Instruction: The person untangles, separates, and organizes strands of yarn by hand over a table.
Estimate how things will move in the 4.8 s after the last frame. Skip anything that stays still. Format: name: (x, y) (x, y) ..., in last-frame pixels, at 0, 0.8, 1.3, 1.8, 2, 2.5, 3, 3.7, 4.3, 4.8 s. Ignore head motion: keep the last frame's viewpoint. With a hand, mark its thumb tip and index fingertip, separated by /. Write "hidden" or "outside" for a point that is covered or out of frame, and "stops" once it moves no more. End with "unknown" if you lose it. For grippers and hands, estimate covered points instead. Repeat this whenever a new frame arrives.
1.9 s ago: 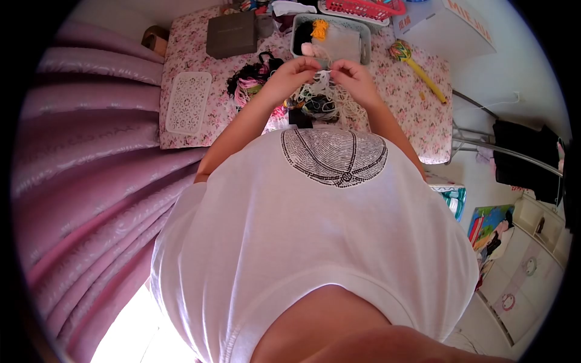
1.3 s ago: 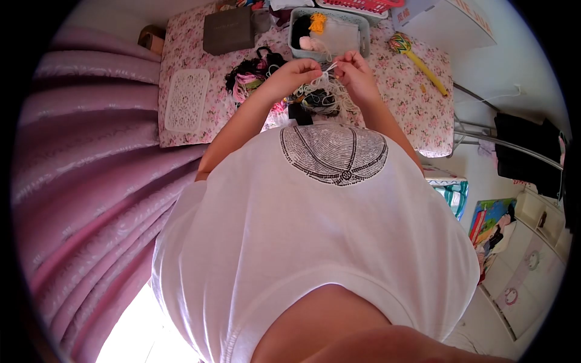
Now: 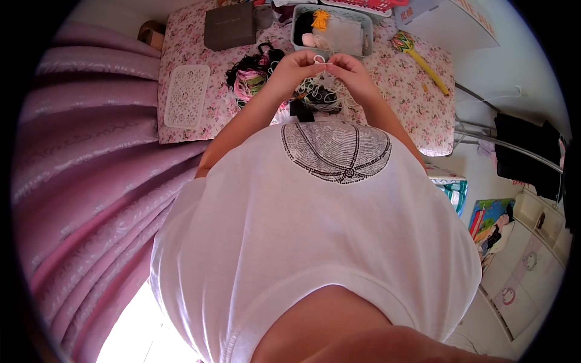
left hand: (321, 66)/(320, 62) (317, 63)/(318, 66) (322, 69)/(317, 65) (315, 70)/(314, 66) (311, 65)/(308, 63) (316, 68)/(314, 65) (316, 74)/(315, 68) (314, 75)/(310, 71) (314, 73)/(309, 70) (310, 70)/(308, 68)
right hand: (329, 66)/(328, 64) (323, 70)/(326, 68) (329, 65)/(326, 66) (326, 71)/(322, 72) (334, 67)/(330, 68) (325, 69)/(324, 66) (324, 78)/(325, 73) (322, 74)/(325, 71) (322, 73)/(322, 65) (324, 77)/(322, 76)

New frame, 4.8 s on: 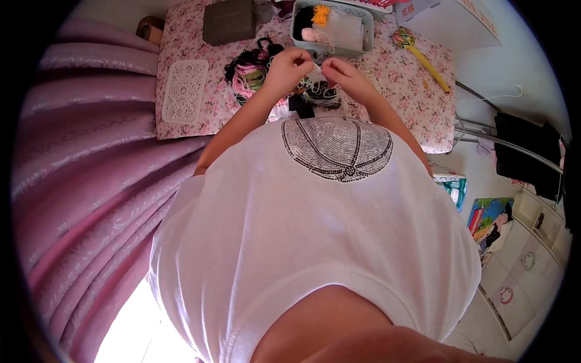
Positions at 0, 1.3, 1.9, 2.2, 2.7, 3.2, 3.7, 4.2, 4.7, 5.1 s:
tangled white yarn: (315, 80) (322, 70) (323, 71) (324, 73) (328, 69) (326, 79) (328, 80) (311, 74) (326, 75) (346, 65)
left hand: (310, 65)/(308, 62) (309, 51)/(315, 52) (323, 64)/(322, 63) (323, 64)/(323, 69) (310, 52)/(311, 55) (300, 60)/(297, 63) (281, 66)/(276, 64) (289, 55)/(292, 55) (315, 81)/(313, 67) (322, 70)/(321, 68)
right hand: (324, 71)/(322, 70) (344, 59)/(341, 58) (331, 64)/(329, 60) (328, 66)/(326, 61) (345, 58)/(343, 61) (352, 65)/(353, 66) (373, 70)/(374, 70) (343, 88)/(343, 70) (354, 87)/(355, 73) (367, 69)/(367, 58)

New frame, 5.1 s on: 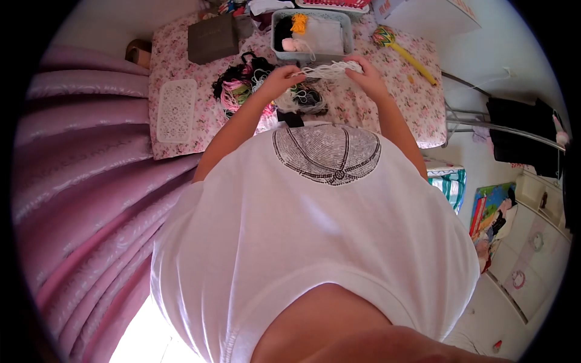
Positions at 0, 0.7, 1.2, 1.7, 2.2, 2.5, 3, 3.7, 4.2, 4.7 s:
tangled white yarn: (327, 70) (318, 78) (316, 77) (313, 80) (310, 78) (305, 82) (308, 85) (302, 84) (288, 82) (298, 81)
left hand: (304, 78)/(303, 76) (320, 88)/(320, 75) (321, 80)/(319, 59) (316, 76)/(317, 80) (291, 75)/(291, 80) (276, 77)/(275, 82) (308, 83)/(303, 83) (290, 77)/(289, 81) (264, 78)/(262, 84) (303, 84)/(299, 85)
right hand: (347, 71)/(346, 61) (333, 68)/(331, 65) (330, 70)/(329, 66) (341, 52)/(328, 49) (379, 63)/(373, 57) (397, 79)/(395, 74) (308, 87)/(305, 79) (348, 68)/(346, 74) (404, 92)/(401, 87) (314, 80)/(313, 77)

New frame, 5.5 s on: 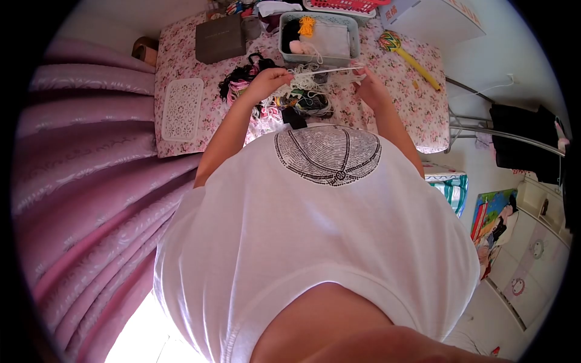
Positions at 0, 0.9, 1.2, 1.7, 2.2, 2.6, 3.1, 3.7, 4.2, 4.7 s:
tangled white yarn: (303, 80) (310, 84) (312, 86) (313, 82) (311, 84) (314, 83) (315, 85) (316, 85) (299, 84) (300, 77)
left hand: (292, 78)/(290, 84) (310, 79)/(311, 77) (309, 77)/(304, 77) (308, 72)/(309, 68) (314, 78)/(312, 79) (309, 73)/(306, 70) (309, 80)/(308, 80) (319, 81)/(318, 76) (278, 83)/(277, 80) (348, 87)/(345, 63)
right hand: (365, 67)/(361, 74) (315, 83)/(313, 73) (314, 81)/(317, 78) (316, 77)/(315, 73) (315, 81)/(316, 77) (320, 76)/(320, 76) (320, 82)/(323, 79) (321, 79)/(319, 76) (367, 69)/(363, 73) (347, 73)/(347, 74)

